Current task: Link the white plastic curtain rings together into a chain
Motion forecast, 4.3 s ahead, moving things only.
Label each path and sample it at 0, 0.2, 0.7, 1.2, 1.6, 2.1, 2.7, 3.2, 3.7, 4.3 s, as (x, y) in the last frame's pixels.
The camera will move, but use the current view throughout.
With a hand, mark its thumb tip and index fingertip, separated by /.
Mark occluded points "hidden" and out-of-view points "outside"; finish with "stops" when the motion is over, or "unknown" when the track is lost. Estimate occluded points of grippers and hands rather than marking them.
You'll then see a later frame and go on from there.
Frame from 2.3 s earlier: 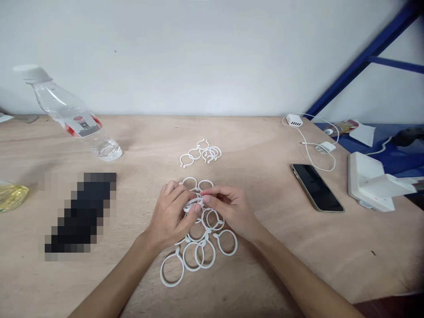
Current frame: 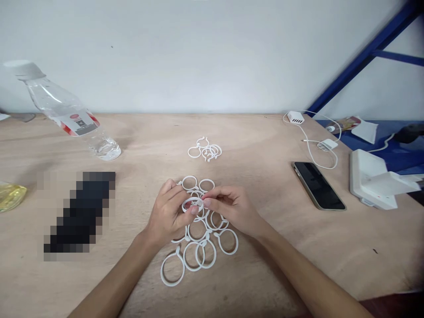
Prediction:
white plastic curtain ring: (207, 153) (207, 153) (207, 153) (207, 155) (206, 159) (208, 163) (213, 173) (187, 202) (186, 202) (192, 206)
white plastic curtain ring: (216, 150) (216, 150) (216, 150) (216, 150) (216, 150) (212, 158) (221, 157) stops
white plastic curtain ring: (212, 151) (212, 151) (212, 151) (212, 151) (212, 151) (206, 157) stops
left hand: (198, 206)/(190, 211) (201, 206)/(189, 212) (200, 201)/(189, 207) (201, 199)/(194, 193) (200, 198)/(195, 186) (199, 196)/(195, 187) (196, 194)/(194, 184) (194, 198)/(192, 205) (190, 199)/(187, 208) (196, 202)/(198, 200)
right hand: (203, 201)/(203, 203) (203, 200)/(203, 202) (210, 177)/(207, 177) (210, 160)/(205, 162) (206, 169)/(203, 163) (214, 169)/(215, 169) (222, 174)/(221, 175) (199, 194)/(199, 188) (196, 191)/(203, 204) (224, 171)/(222, 161)

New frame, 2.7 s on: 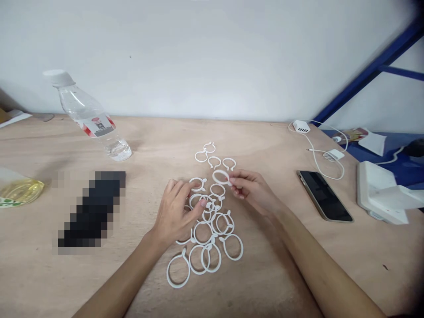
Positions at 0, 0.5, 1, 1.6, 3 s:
white plastic curtain ring: (221, 178) (197, 204) (196, 204) (200, 208) hidden
white plastic curtain ring: (229, 163) (229, 163) (229, 163) (229, 163) (201, 201)
left hand: (203, 197)/(201, 187) (202, 201)/(199, 208) (200, 202)/(194, 210) (202, 205)/(204, 204) (197, 198)/(194, 210)
right hand: (229, 179)/(228, 180) (207, 197)/(207, 192) (204, 194)/(210, 207) (230, 176)/(228, 167) (206, 199)/(208, 209)

